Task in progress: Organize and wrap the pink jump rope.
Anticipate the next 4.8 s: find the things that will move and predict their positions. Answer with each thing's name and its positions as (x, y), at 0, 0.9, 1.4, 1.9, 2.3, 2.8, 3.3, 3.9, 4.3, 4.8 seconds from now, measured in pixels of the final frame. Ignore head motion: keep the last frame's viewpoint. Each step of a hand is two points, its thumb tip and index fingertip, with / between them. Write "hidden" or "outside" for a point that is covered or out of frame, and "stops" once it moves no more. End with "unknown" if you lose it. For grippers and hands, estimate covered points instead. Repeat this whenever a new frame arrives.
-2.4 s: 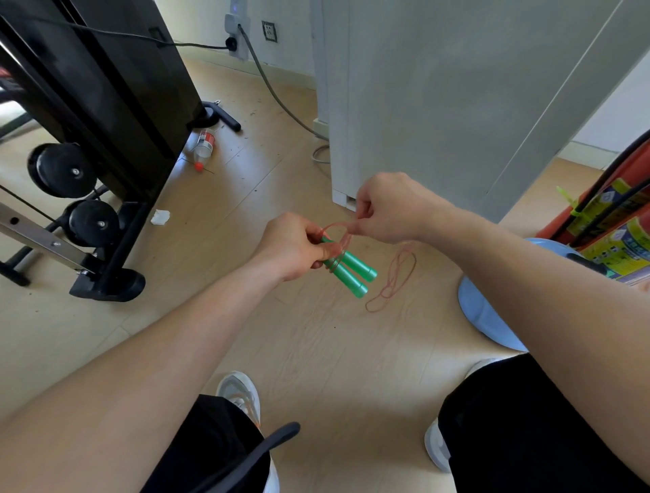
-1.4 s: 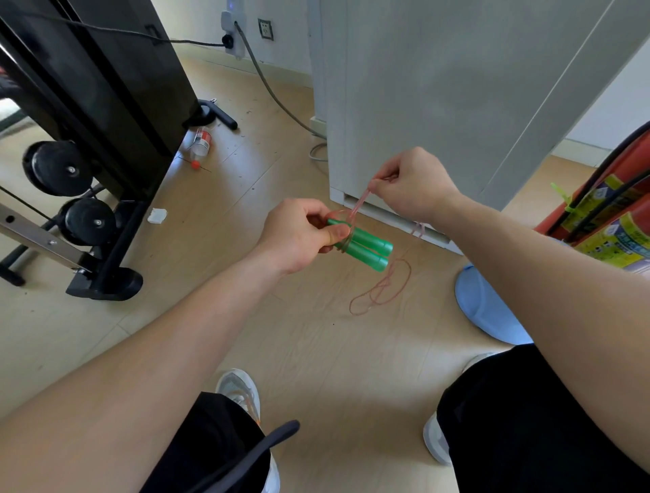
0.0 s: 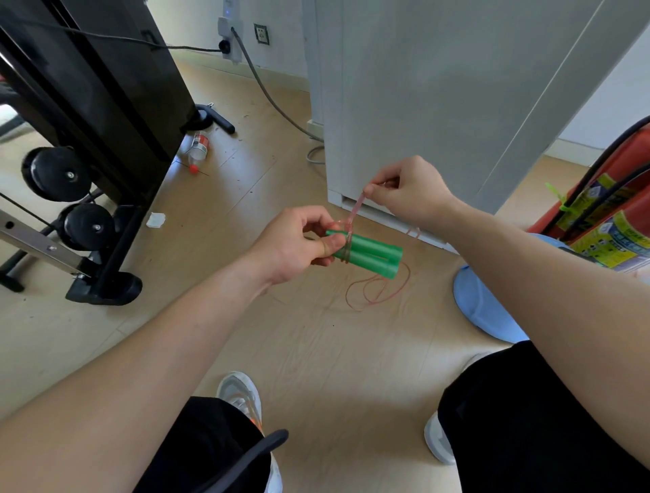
pink jump rope with green handles: (363, 251) (325, 221) (358, 245) (356, 243) (352, 245) (359, 238) (324, 211) (349, 242) (355, 251) (349, 215)
left hand: (340, 240)/(334, 241) (309, 217)/(305, 216) (340, 232)/(346, 223) (333, 230)/(340, 226) (341, 230)/(337, 226) (340, 224)/(346, 210) (307, 203)/(300, 201) (348, 246)/(336, 222) (349, 256)/(350, 234) (334, 223)/(336, 204)
right hand: (367, 187)/(368, 195) (316, 259)/(316, 275) (347, 211)/(356, 223) (346, 207)/(351, 222) (342, 210)/(347, 225) (359, 217)/(371, 232) (328, 249)/(317, 258) (351, 224)/(357, 225) (343, 231)/(356, 228) (364, 228)/(368, 242)

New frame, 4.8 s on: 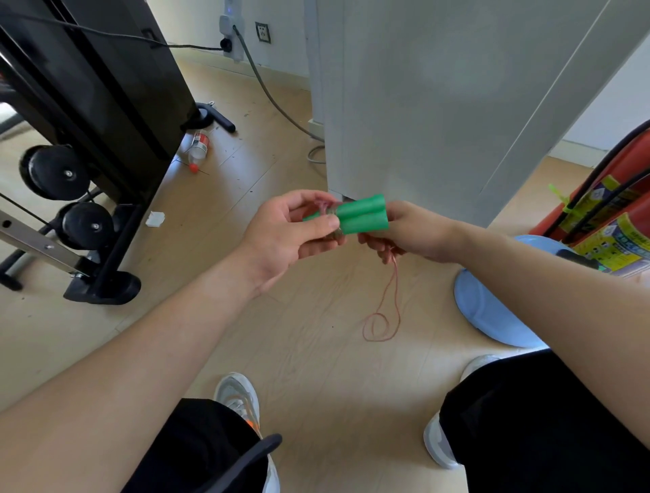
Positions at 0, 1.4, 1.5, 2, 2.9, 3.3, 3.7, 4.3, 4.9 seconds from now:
pink jump rope with green handles: (348, 217) (331, 195) (324, 197) (322, 204) (357, 231) (317, 202) (351, 242) (331, 203) (329, 218)
left hand: (332, 225)/(335, 206) (322, 208)/(317, 190) (318, 209)/(307, 194) (315, 208)/(306, 203) (350, 241)/(348, 215) (313, 209)/(301, 197) (348, 253)/(349, 223) (322, 211)/(320, 198) (318, 214)/(313, 208)
right hand: (363, 230)/(367, 245) (353, 225)/(360, 250) (342, 235)/(347, 260) (343, 262)/(337, 277) (364, 203)/(381, 214) (340, 235)/(347, 258) (357, 214)/(371, 219) (344, 236)/(341, 258) (333, 254)/(347, 275)

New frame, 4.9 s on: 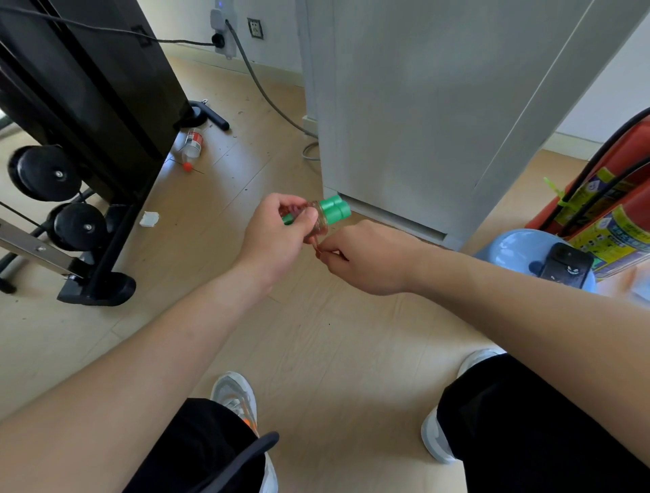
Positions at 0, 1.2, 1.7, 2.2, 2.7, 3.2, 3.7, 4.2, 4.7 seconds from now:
pink jump rope with green handles: (320, 215) (344, 227) (334, 217) (358, 244) (358, 249) (348, 240) (343, 235) (351, 242) (339, 259)
left hand: (309, 211)/(304, 205) (333, 239)/(344, 209) (345, 221)/(328, 207) (369, 236)/(363, 232) (355, 234)/(361, 250) (338, 219)/(351, 240) (338, 220)/(346, 237) (350, 239)/(351, 240) (343, 232)/(348, 250)
right hand: (324, 250)/(338, 272) (370, 223)/(380, 238) (376, 222)/(386, 242) (358, 238)/(370, 244) (355, 240)/(371, 246) (354, 216)/(363, 224) (348, 224)/(355, 220) (364, 245)/(374, 236) (364, 242)/(351, 240)

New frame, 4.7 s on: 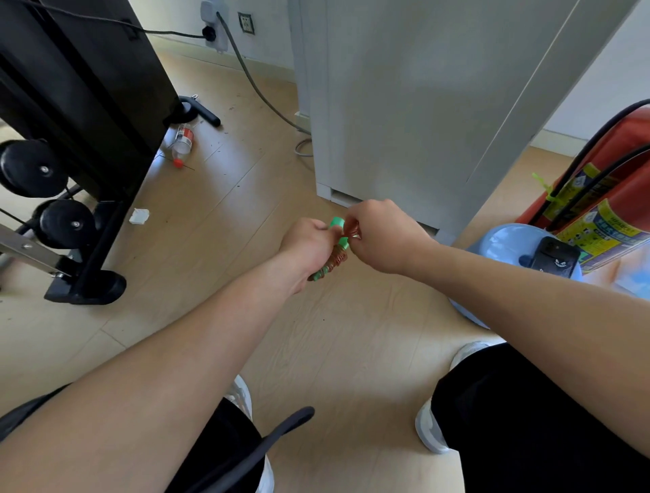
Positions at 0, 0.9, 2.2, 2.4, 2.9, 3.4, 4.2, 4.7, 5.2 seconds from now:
pink jump rope with green handles: (334, 252) (329, 244) (334, 242) (337, 242) (331, 238) (334, 222) (329, 223) stops
left hand: (338, 225)/(344, 243) (339, 252)/(320, 229) (332, 218)/(319, 206) (335, 221)/(321, 207) (319, 218)/(318, 202) (323, 210)/(312, 194) (313, 195)/(317, 197) (310, 198)/(317, 196) (307, 195)/(318, 199)
right hand: (359, 235)/(346, 233) (344, 240)/(351, 255) (339, 200)/(347, 224) (338, 199)/(341, 225) (337, 205)/(338, 225) (333, 187)/(330, 163) (338, 187)/(328, 200) (333, 191)/(327, 194) (329, 196)/(331, 203)

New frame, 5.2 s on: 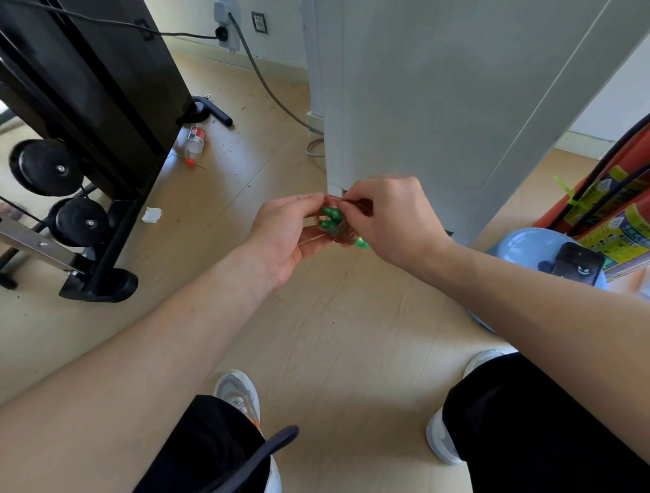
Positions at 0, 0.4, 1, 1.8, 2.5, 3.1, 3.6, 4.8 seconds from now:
pink jump rope with green handles: (340, 226) (342, 231) (331, 230) (352, 239) (356, 243) (355, 247) (351, 244) (369, 281)
left hand: (321, 198)/(332, 202) (329, 204)/(328, 204) (329, 205)/(327, 204) (326, 206)/(339, 208) (339, 221)/(343, 217) (335, 223)/(339, 223) (323, 206)/(326, 212) (314, 215)/(314, 231)
right hand: (344, 199)/(345, 206) (338, 196)/(344, 214) (333, 207)/(335, 214) (346, 202)/(348, 210) (350, 209)/(353, 217) (353, 202)/(356, 222) (329, 226)/(331, 206) (337, 259)/(343, 267)

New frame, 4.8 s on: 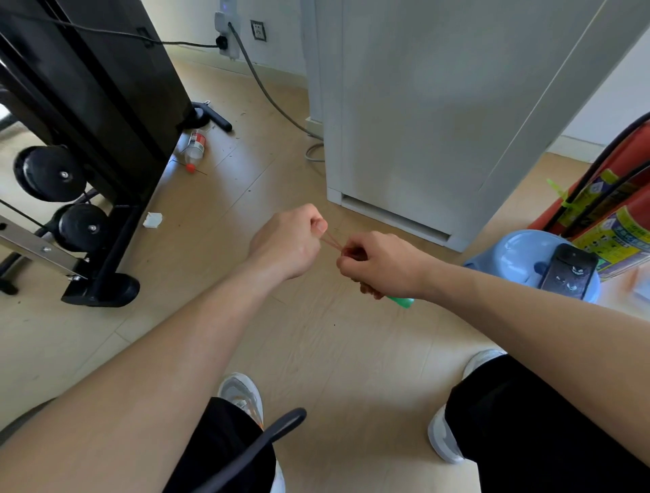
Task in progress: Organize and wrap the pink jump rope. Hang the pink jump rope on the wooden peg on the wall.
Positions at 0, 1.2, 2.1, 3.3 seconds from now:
pink jump rope with green handles: (372, 283) (328, 190) outside outside
left hand: (317, 219)/(317, 234) (310, 138)/(309, 161) outside outside
right hand: (340, 261)/(347, 269) (314, 170)/(321, 188) outside outside

